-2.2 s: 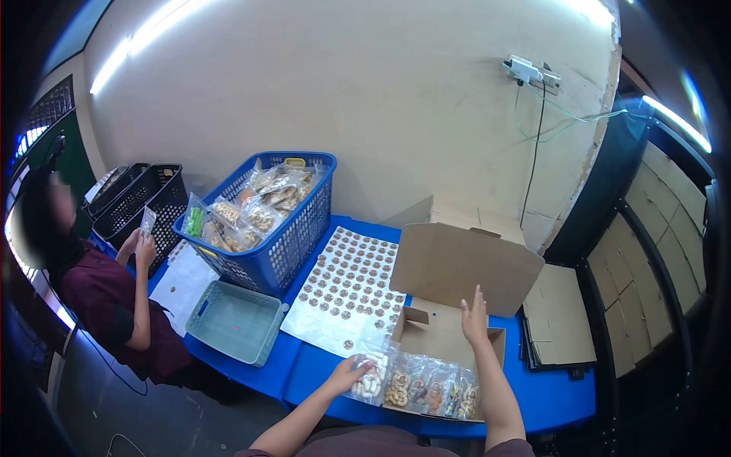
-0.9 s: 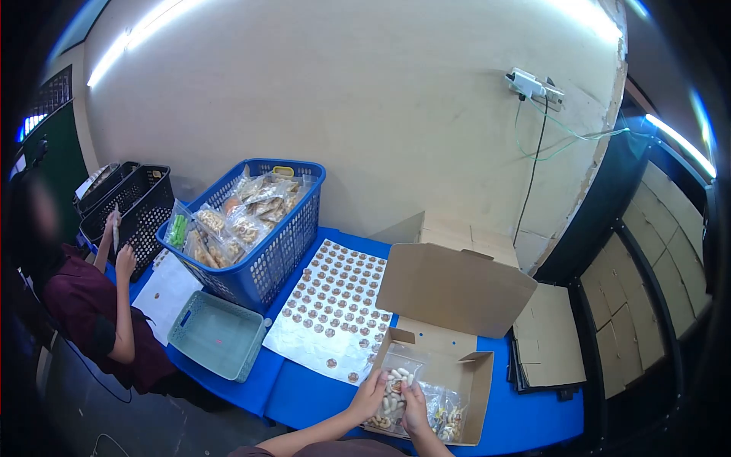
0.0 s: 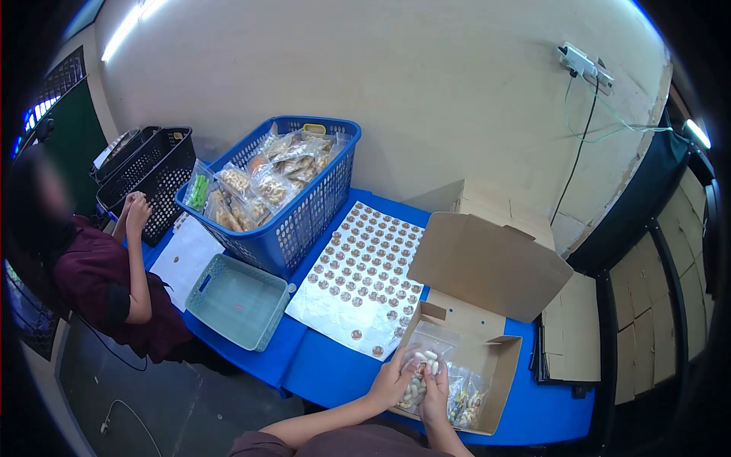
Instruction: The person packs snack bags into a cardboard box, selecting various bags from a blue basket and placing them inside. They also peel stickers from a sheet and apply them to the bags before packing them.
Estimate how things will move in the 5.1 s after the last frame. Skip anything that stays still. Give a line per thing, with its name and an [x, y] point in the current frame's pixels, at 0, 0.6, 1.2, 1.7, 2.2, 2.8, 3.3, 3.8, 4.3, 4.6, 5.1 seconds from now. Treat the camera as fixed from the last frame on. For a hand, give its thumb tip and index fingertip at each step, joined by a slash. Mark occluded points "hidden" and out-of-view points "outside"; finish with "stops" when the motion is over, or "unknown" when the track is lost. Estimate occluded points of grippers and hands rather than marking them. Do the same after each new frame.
clear bag of white oblong snacks: [424, 363] [421, 365] [413, 365] [424, 366] [461, 358] [441, 377] [441, 359] [435, 364] [435, 364] [440, 378] [448, 358]
left hand: [416, 361]/[416, 347] [417, 362]/[420, 350] [410, 359]/[410, 339] [423, 374]/[422, 350] [424, 347]/[431, 341] [434, 367]/[442, 361] [443, 377]/[445, 345] [427, 364]/[439, 357] [425, 361]/[431, 350] [440, 385]/[448, 363] [420, 349]/[429, 338]
right hand: [429, 367]/[431, 353] [433, 366]/[429, 355] [420, 365]/[417, 357] [436, 364]/[432, 361] [477, 367]/[478, 353] [447, 369]/[454, 353] [442, 370]/[444, 351] [449, 362]/[441, 355] [434, 371]/[441, 349] [459, 359]/[456, 351] [467, 361]/[458, 348]

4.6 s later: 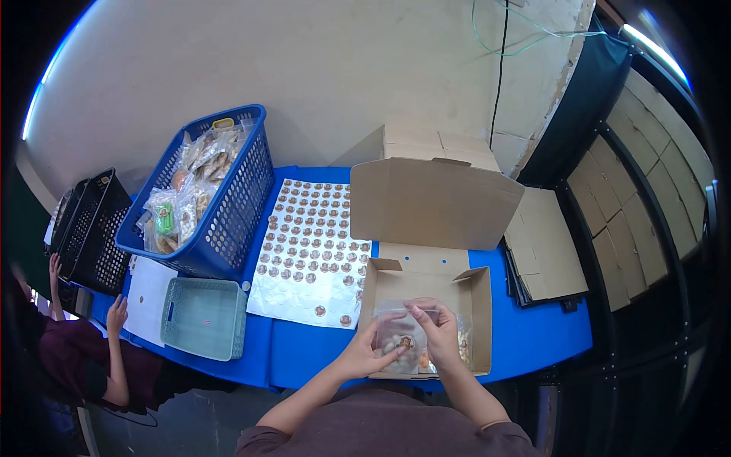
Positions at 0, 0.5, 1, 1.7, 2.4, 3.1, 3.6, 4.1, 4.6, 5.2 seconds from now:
clear bag of white oblong snacks: [399, 338] [400, 314] [394, 344] [400, 322] [456, 311] [449, 341] [448, 344] [449, 345] hidden hidden
left hand: [404, 343]/[404, 319] [369, 313]/[377, 298] [389, 336]/[392, 328] [393, 351]/[391, 320] [385, 331]/[396, 323] [392, 362]/[414, 358] [390, 356]/[412, 348] [211, 258]/[215, 245] [168, 235]/[165, 238] [206, 253]/[208, 246]
right hand: [414, 312]/[409, 304] [423, 312]/[411, 300] [397, 335]/[396, 322] [424, 320]/[406, 304] [469, 301]/[462, 298] [456, 331]/[454, 330] [445, 349]/[457, 332] [417, 325]/[425, 301] [301, 303]/[295, 286] [167, 204]/[169, 203]

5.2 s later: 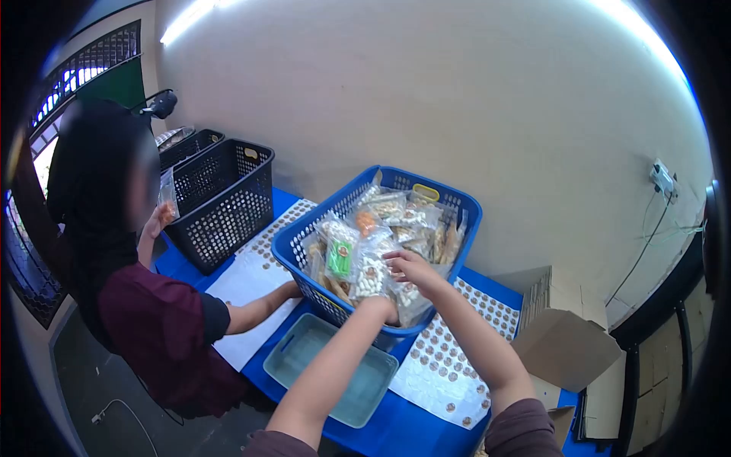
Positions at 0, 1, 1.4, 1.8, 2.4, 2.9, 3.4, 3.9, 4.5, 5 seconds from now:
clear bag of white oblong snacks: [370, 272] [370, 272] [368, 276] [360, 279] [348, 283] stops
right hand: [389, 263]/[383, 258] [389, 265]/[394, 263] [378, 281]/[376, 276] [390, 236]/[391, 230] [385, 283]/[387, 279] [410, 234]/[411, 240] [381, 290]/[390, 290] [387, 267]/[394, 269] [434, 218]/[432, 218] [410, 253]/[411, 251]

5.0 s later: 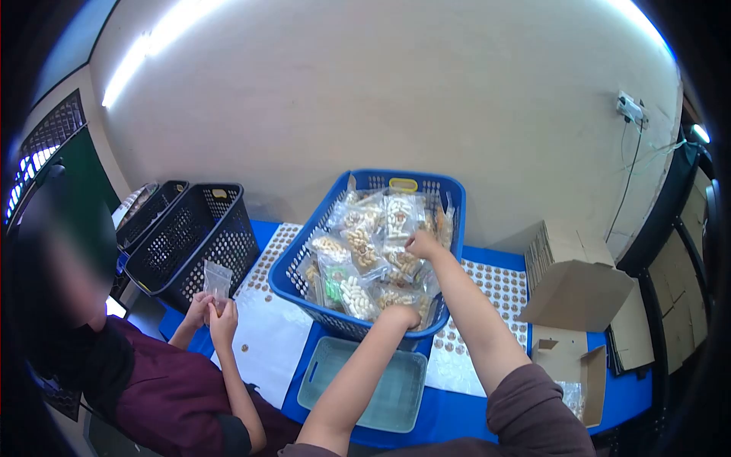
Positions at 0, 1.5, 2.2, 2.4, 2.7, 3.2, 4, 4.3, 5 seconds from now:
clear bag of brown square snacks: hidden hidden hidden hidden [408, 220] [399, 272] [557, 327] [544, 377] [531, 369]
clear bag of small white snacks: [400, 217] [388, 213] [446, 193] [448, 187] [432, 174] [362, 225] [362, 225] [362, 225] hidden
left hand: [424, 320]/[409, 318] [424, 318]/[411, 316] [416, 310]/[404, 303] [418, 310]/[406, 305] [419, 310]/[407, 308] [419, 310]/[406, 314] [434, 326]/[438, 320] [526, 388]/[522, 376] [527, 372]/[530, 360]
right hand: [405, 250]/[405, 247] [400, 218]/[436, 217] [440, 202]/[441, 208] [456, 193]/[452, 196] [445, 184]/[439, 182] [388, 251]/[388, 243] [556, 327]/[553, 319] [547, 393]/[548, 380] [582, 402]/[583, 397]

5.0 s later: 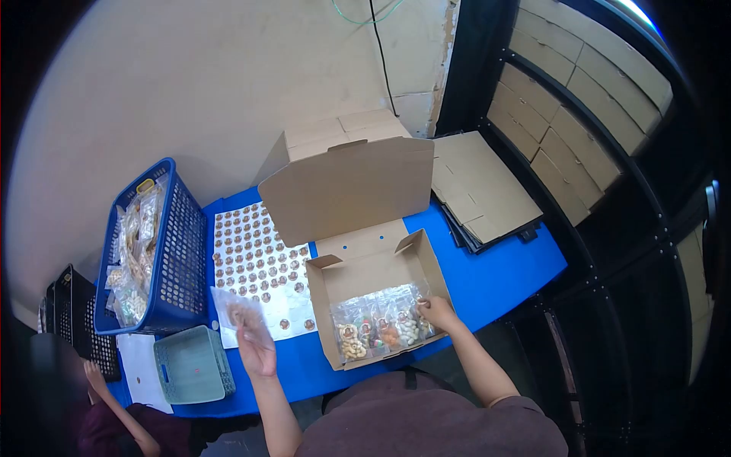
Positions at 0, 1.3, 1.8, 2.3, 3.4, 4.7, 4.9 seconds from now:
clear bag of brown square snacks: [243, 319] [315, 326] [358, 321] [360, 314] [372, 337] [341, 315] [338, 322]
left hand: [235, 324]/[237, 309] [312, 325]/[316, 321] [343, 315]/[352, 319] [356, 318]/[356, 319] [354, 317]/[353, 314] [347, 324]/[334, 297] [342, 328]/[334, 309]
right hand: [419, 307]/[422, 298] [361, 328]/[356, 317] [364, 311]/[356, 310] [366, 320]/[357, 319] [383, 307]/[370, 311] [358, 302]/[342, 291] [336, 308]/[334, 268]

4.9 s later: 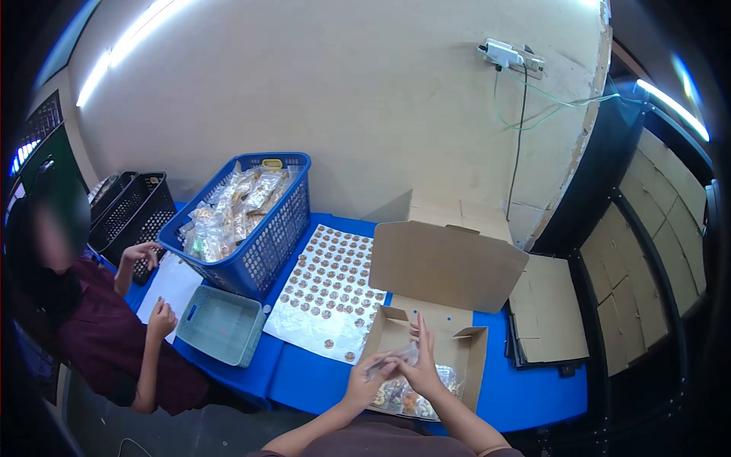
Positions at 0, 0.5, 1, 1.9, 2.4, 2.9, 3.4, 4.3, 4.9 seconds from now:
clear bag of brown square snacks: [391, 362] [404, 368] [401, 371] [403, 374] [420, 354] [407, 376] [410, 363] [411, 365] [405, 376]
left hand: [392, 368]/[392, 351] [399, 378]/[405, 371] [391, 353]/[395, 344] [403, 373]/[409, 369] [383, 357]/[392, 338] [402, 373]/[405, 358] [402, 366]/[408, 355] [419, 375]/[416, 355] [394, 361]/[400, 360]
right hand: [396, 351]/[413, 320] [427, 360]/[413, 345] [411, 367]/[414, 360] [423, 361]/[432, 345] [445, 353]/[433, 346] [416, 359]/[421, 345] [440, 352]/[427, 342] [423, 371]/[419, 354] [422, 361]/[413, 356]

